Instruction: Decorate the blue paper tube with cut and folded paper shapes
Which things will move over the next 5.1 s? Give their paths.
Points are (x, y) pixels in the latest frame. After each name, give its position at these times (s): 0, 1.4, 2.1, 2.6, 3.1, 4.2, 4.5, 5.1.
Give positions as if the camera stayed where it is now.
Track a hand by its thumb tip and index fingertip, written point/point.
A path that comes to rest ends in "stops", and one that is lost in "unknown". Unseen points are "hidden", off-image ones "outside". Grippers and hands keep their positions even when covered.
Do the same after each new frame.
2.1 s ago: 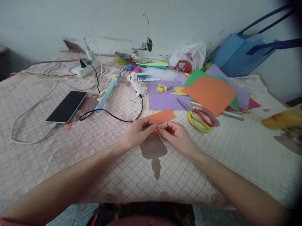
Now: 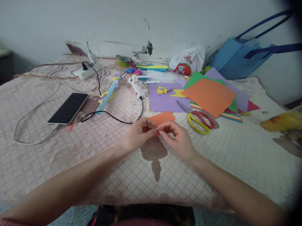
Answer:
small folded orange paper piece: (157, 131) (158, 132) (160, 133) (160, 133) (160, 134) (159, 125) stops
left hand: (158, 131)/(156, 128) (159, 133)/(158, 130) (161, 131)/(159, 130) (159, 130)/(157, 129) (161, 130)/(158, 129) (160, 128)/(156, 130) (160, 129)/(157, 131) (162, 131)/(159, 134)
right hand: (161, 132)/(160, 131) (162, 131)/(160, 136) (161, 131)/(162, 137) (162, 129)/(161, 133) (160, 130)/(163, 136) (162, 129)/(162, 131) stops

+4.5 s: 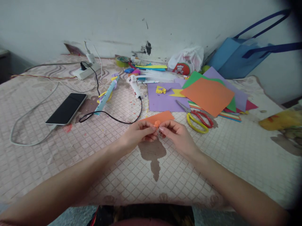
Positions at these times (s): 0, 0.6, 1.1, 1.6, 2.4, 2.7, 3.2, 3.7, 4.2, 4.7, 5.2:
small folded orange paper piece: (157, 125) (158, 127) (160, 128) (160, 132) (158, 133) (157, 133) (157, 131) (158, 131) (158, 130) (158, 131) (154, 133)
right hand: (161, 128)/(160, 130) (160, 129)/(161, 131) (162, 128)/(164, 130) (162, 133)/(163, 134) (160, 132)/(161, 137) (159, 135)/(160, 138) (160, 131)/(163, 136) (161, 132)/(164, 136) (163, 132)/(160, 128) (161, 130)/(164, 134) (162, 133)/(157, 127)

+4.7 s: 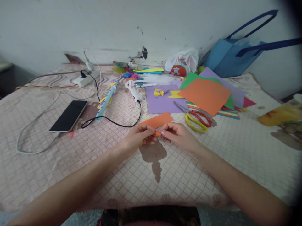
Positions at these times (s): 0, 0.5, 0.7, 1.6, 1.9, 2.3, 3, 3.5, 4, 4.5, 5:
small folded orange paper piece: (158, 133) (154, 135) (153, 136) (152, 138) (156, 133) (158, 134) (157, 136) (155, 136) (155, 129) (157, 135) (157, 132)
left hand: (156, 129)/(155, 133) (157, 131)/(155, 138) (157, 135)/(155, 141) (158, 140)/(156, 144) (156, 132)/(159, 141) (157, 131)/(155, 134) (160, 130)/(156, 136) (158, 134)/(158, 134) (155, 129)/(153, 128) (156, 129)/(154, 133) (156, 128)/(153, 134)
right hand: (160, 131)/(163, 136) (161, 135)/(156, 129) (158, 135)/(156, 133) (157, 136)/(158, 138) (159, 133)/(161, 135) (161, 132)/(163, 135) (159, 134)/(162, 137) (161, 135)/(157, 137) (157, 133)/(160, 137) (159, 137)/(162, 139) (159, 131)/(161, 136)

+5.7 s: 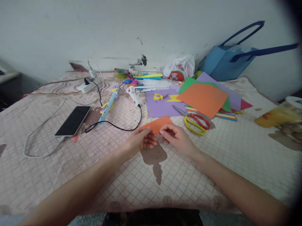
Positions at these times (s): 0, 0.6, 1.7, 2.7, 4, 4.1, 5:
small folded orange paper piece: (155, 131) (154, 135) (156, 138) (130, 124) (108, 98) (106, 97) (86, 103)
white hot glue gun: (133, 94) (133, 94) (133, 94) (133, 94) (136, 86) (136, 87) (135, 98)
left hand: (151, 128)/(155, 135) (155, 132)/(154, 132) (159, 135)/(155, 138) (130, 119)/(127, 124) (106, 98)/(105, 100) (103, 97)/(104, 99) (83, 103)/(84, 105)
right hand: (161, 132)/(161, 136) (159, 134)/(160, 136) (157, 135)/(161, 141) (145, 118)/(147, 124) (134, 90)/(136, 96) unknown

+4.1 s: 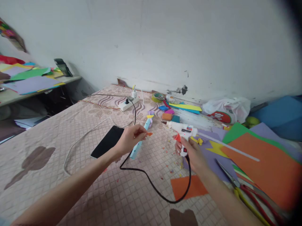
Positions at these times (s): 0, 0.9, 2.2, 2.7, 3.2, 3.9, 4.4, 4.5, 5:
small folded orange paper piece: (149, 134) (128, 132) (150, 120) (150, 119) (150, 123) (151, 121) (151, 123) stops
white hot glue gun: (181, 130) (179, 145) (170, 123) (169, 122) (166, 122) (169, 122) (165, 122) stops
left hand: (146, 134)/(146, 135) (126, 133)/(125, 133) (148, 120)/(147, 120) (149, 120)/(148, 120) (148, 123)/(146, 123) (149, 120)/(149, 122) (148, 122)/(148, 124) stops

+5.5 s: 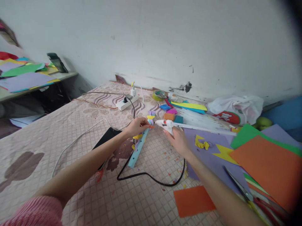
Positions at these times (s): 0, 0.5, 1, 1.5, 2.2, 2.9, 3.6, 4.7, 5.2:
small folded orange paper piece: (151, 127) (151, 127) (151, 121) (152, 122) (152, 121) (153, 122) stops
white hot glue gun: (166, 125) (168, 126) (181, 132) (186, 132) stops
left hand: (150, 127)/(149, 127) (150, 127)/(149, 127) (150, 121)/(149, 123) (150, 122)/(149, 123) (151, 121)/(149, 122) (152, 123)/(150, 123) (152, 123)/(151, 123) (148, 126)/(145, 121) (138, 127)/(135, 124)
right hand: (165, 130)/(165, 128) (167, 131)/(166, 129) (180, 139)/(180, 139) (184, 143)/(186, 144) (186, 147)/(190, 151) (157, 117)/(153, 123) (152, 120)/(153, 124) (156, 117)/(155, 120) (161, 154)/(163, 158)

